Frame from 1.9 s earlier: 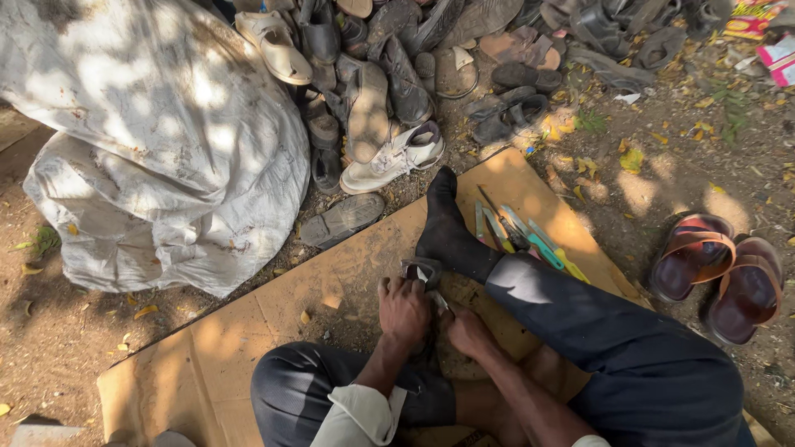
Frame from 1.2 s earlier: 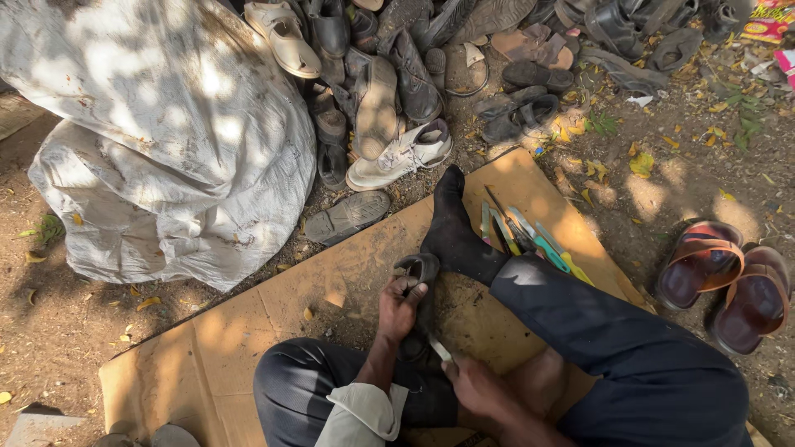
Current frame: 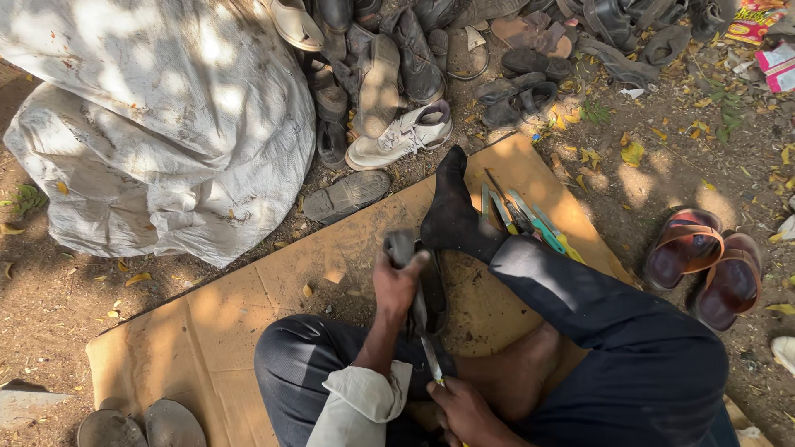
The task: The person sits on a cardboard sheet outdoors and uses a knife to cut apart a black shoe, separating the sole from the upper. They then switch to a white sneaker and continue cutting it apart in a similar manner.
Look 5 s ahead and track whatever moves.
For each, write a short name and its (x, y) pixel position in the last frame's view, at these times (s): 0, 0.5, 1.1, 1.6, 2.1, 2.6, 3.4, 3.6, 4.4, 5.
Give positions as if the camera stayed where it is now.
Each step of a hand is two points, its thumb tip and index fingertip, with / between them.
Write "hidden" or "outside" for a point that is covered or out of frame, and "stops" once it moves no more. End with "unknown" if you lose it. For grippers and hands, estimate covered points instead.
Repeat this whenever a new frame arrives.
yellow-handled knife: (435, 369) (464, 353) (452, 289) (443, 309) (438, 312) (433, 254) (424, 253) (442, 285) (420, 274) (445, 305)
black shoe upper: (407, 267) (411, 257) (407, 244) (402, 246) (398, 245) (378, 262) (366, 279) (363, 282) (365, 305) (359, 325)
black shoe sole: (434, 286) (434, 255) stops
left hand: (411, 264)/(391, 251) (412, 282)/(400, 277) (424, 263)/(413, 269) (423, 266)/(422, 276) (403, 272)/(375, 250) (413, 244)/(403, 245) (408, 249)/(402, 249) (403, 252)/(399, 256) (401, 265)/(392, 271) (396, 305)/(392, 303)
right hand: (431, 384)/(433, 399) (460, 379)/(453, 377) (455, 315)/(456, 318) (437, 318)/(434, 326) (441, 327)/(443, 335) (440, 271)/(446, 264) (438, 276)/(443, 274) (446, 292)/(451, 288) (436, 291)/(441, 292) (447, 316)/(445, 308)

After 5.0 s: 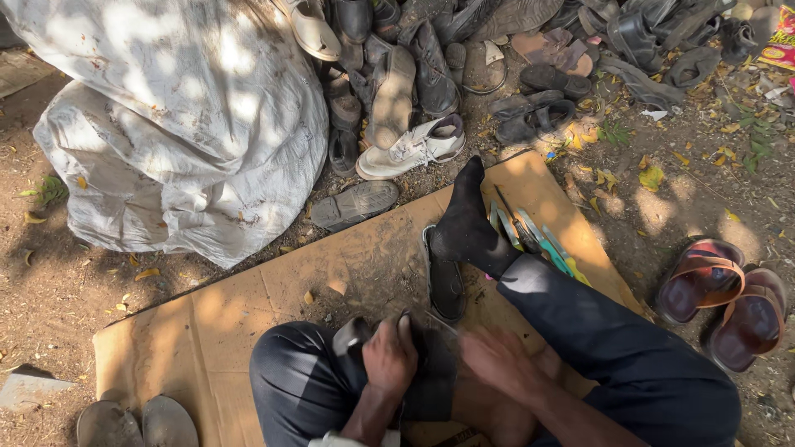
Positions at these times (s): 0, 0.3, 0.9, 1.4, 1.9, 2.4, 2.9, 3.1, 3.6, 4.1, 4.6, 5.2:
yellow-handled knife: (450, 329) (480, 337) (459, 324) (465, 342) (472, 334) (489, 310) (463, 326) (455, 324) (461, 323) (465, 312) (452, 331) (451, 325)
black shoe upper: (361, 344) (347, 344) (386, 308) (372, 312) hidden hidden hidden hidden hidden hidden hidden hidden
black shoe sole: (445, 281) (445, 281) (445, 281) (445, 281) (445, 281) (446, 282) (174, 228) hidden hidden hidden hidden hidden
small dusty gray shoe (upper): (354, 205) (354, 205) (354, 205) (354, 205) (354, 205) (354, 205) (354, 205) (354, 205) (345, 198) (372, 252) (405, 262) (418, 275)
left hand: (400, 327)/(395, 325) (387, 307)/(380, 306) (432, 283)/(426, 264) (425, 289)/(418, 289) (270, 329)/(259, 336) (439, 294)/(416, 299) (150, 264)/(170, 265) (217, 192)/(205, 189) (329, 219)/(313, 198) (330, 254)/(316, 258) (397, 299)/(397, 286) (410, 306)/(407, 305)
right hand: (451, 341)/(450, 332) (495, 354)/(488, 348) (467, 338)/(466, 320) (472, 353)/(465, 331) (481, 354)/(476, 327) (494, 336)/(495, 310) (478, 341)/(476, 326) (472, 343)/(466, 325) (474, 340)/(471, 326) (475, 329)/(476, 310) (468, 369)/(472, 338) (461, 343)/(461, 325)

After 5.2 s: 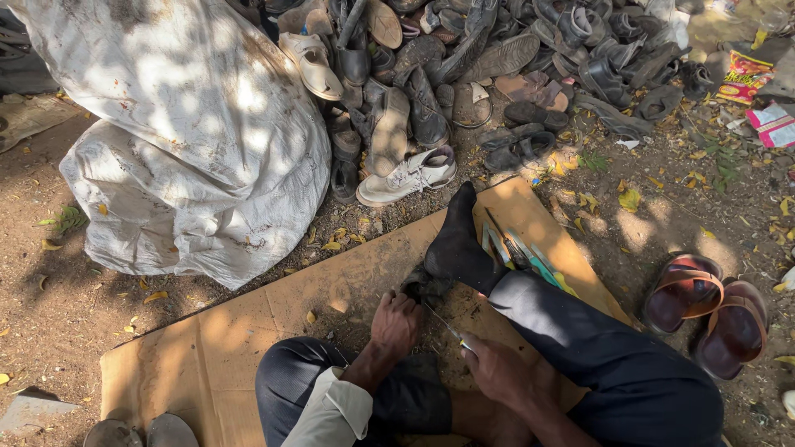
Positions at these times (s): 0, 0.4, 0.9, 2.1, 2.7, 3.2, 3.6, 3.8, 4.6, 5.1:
yellow-handled knife: (455, 335) (442, 322) (446, 335) (435, 350) (442, 350) (428, 357) (432, 364) (442, 367) (460, 321) (437, 344)
small dusty gray shoe (upper): (424, 287) (427, 288) (425, 288) (425, 290) (440, 292) (441, 298) (442, 297) (445, 303) (395, 306) (385, 311)
left hand: (415, 318)/(413, 317) (417, 323)/(418, 317) (418, 321)/(419, 313) (423, 317)/(424, 313) (443, 313)/(444, 310) (442, 308)/(446, 308) (424, 323)/(438, 314) (427, 324)/(436, 318) (442, 300)/(438, 298) (428, 287)/(427, 290)
right hand: (465, 352)/(464, 336) (449, 336)/(450, 332) (445, 342)/(448, 330) (437, 349)/(431, 347) (439, 360)/(433, 362) (429, 365)/(422, 367) (432, 371)/(424, 370) (444, 377)/(437, 377) (462, 333)/(457, 329) (440, 348)/(436, 347)

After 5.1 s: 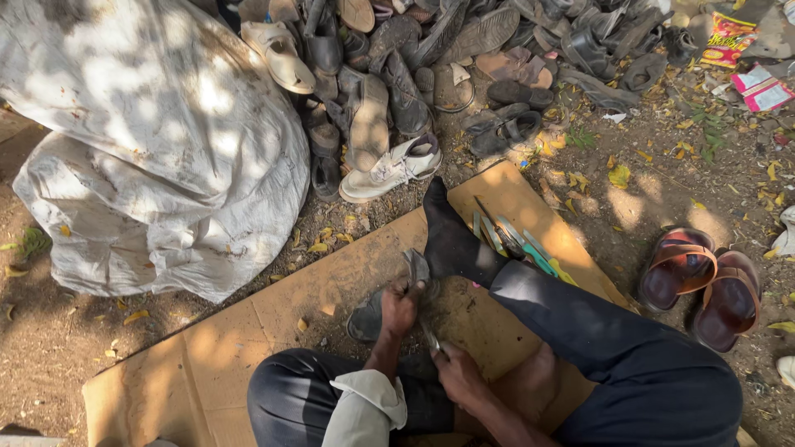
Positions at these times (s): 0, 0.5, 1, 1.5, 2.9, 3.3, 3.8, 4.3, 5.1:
yellow-handled knife: (434, 341) (449, 341) (436, 297) (426, 296) (422, 363) (445, 348) (449, 343) (447, 350) (442, 359)
small dusty gray shoe (upper): (378, 312) (406, 303) (402, 282) (401, 282) (397, 297) (408, 281) (401, 276) stops
left hand: (420, 283)/(420, 286) (443, 292)/(427, 284) (419, 289)/(419, 288) (413, 288)/(414, 289) (402, 279)/(397, 280) (435, 310)/(422, 319) (424, 302)/(416, 316) (418, 302)/(411, 316) (404, 307)/(395, 315)
right hand: (437, 346)/(433, 344) (448, 338)/(448, 337) (442, 307)/(443, 301) (428, 314)/(430, 316) (426, 379)/(427, 392) (449, 363)/(448, 364) (449, 350)/(454, 361) (445, 351)/(447, 361) (438, 368)/(436, 370)

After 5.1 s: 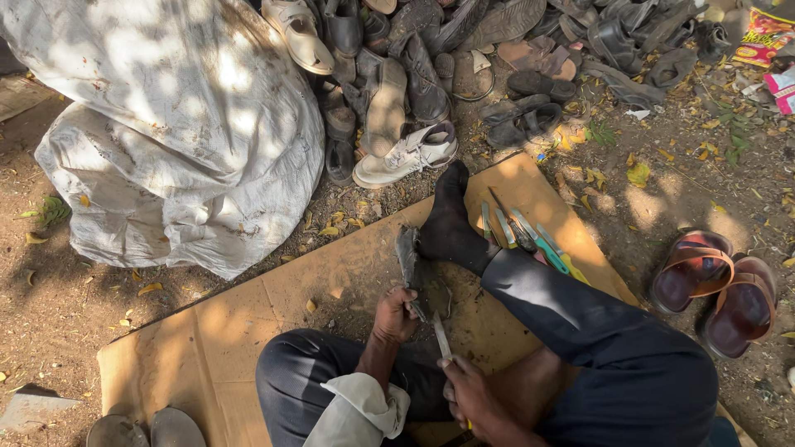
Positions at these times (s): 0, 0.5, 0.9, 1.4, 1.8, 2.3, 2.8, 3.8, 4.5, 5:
yellow-handled knife: (445, 349) (438, 349) (432, 348) (419, 340) (425, 346) (454, 325) (402, 249) (415, 297) (473, 313) (462, 312)
small dusty gray shoe (upper): (407, 262) (379, 283) (379, 283) (379, 283) (366, 287) (385, 270) (379, 271) (359, 284) hidden hidden
thin brown insole: hidden (419, 274) (413, 272) (24, 434) hidden hidden hidden hidden hidden hidden
left hand: (409, 295)/(401, 303) (430, 301)/(417, 290) (419, 291)/(416, 298) (191, 359)/(180, 354) (404, 272)/(381, 257) (409, 264)/(400, 258) (404, 263)/(401, 269) (379, 272)/(375, 278) (141, 351)/(147, 349) (427, 300)/(405, 302)
right hand: (441, 358)/(438, 360) (435, 367)/(439, 361) (432, 363)/(437, 350) (431, 362)/(437, 351) (435, 368)/(441, 359) (453, 348)/(461, 329) (413, 269)/(410, 248) (426, 319)/(416, 308) (485, 336)/(475, 308) (473, 332)/(466, 306)

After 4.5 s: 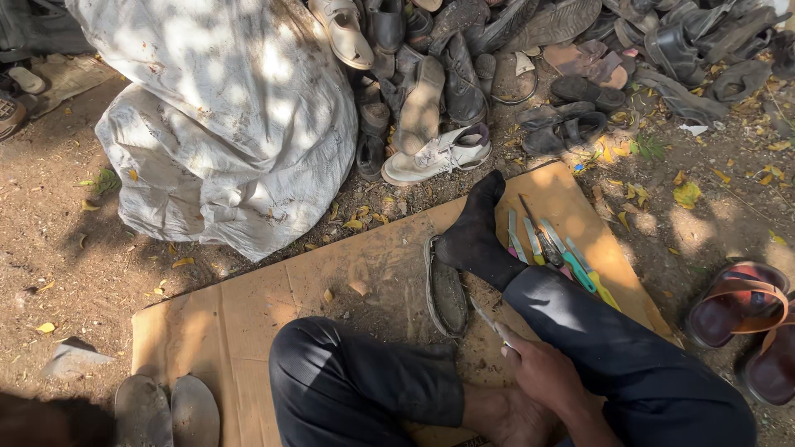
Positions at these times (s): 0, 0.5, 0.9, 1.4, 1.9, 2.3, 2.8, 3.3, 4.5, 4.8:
yellow-handled knife: (493, 327) (482, 325) (468, 335) (436, 340) (435, 297) (482, 340) (483, 337) (483, 334) (483, 334) (455, 325)
worn gray shoe sole: (446, 289) (446, 288) (256, 195) hidden hidden hidden hidden hidden hidden hidden
dark shoe with tan sole: (420, 106) (420, 106) (420, 106) (427, 106) (451, 280) (447, 308) (431, 326) (467, 291) (399, 288) (380, 275)
left hand: (177, 318)/(182, 316) (448, 307)/(426, 306) (249, 216)/(234, 204) (419, 152)/(409, 151) (457, 302)/(449, 307) (467, 329)/(433, 282) (456, 333)/(411, 291) (384, 287)/(353, 272) (409, 273)/(392, 264) (432, 294)/(404, 263)
right hand: (502, 352)/(496, 323) (491, 347)/(486, 319) (486, 360)/(481, 332) (458, 331)/(464, 313) (467, 331)/(472, 299) (496, 320)/(484, 300) (495, 301)/(483, 298) (543, 274)/(524, 281) (457, 343)/(455, 338) (475, 344)/(475, 322)

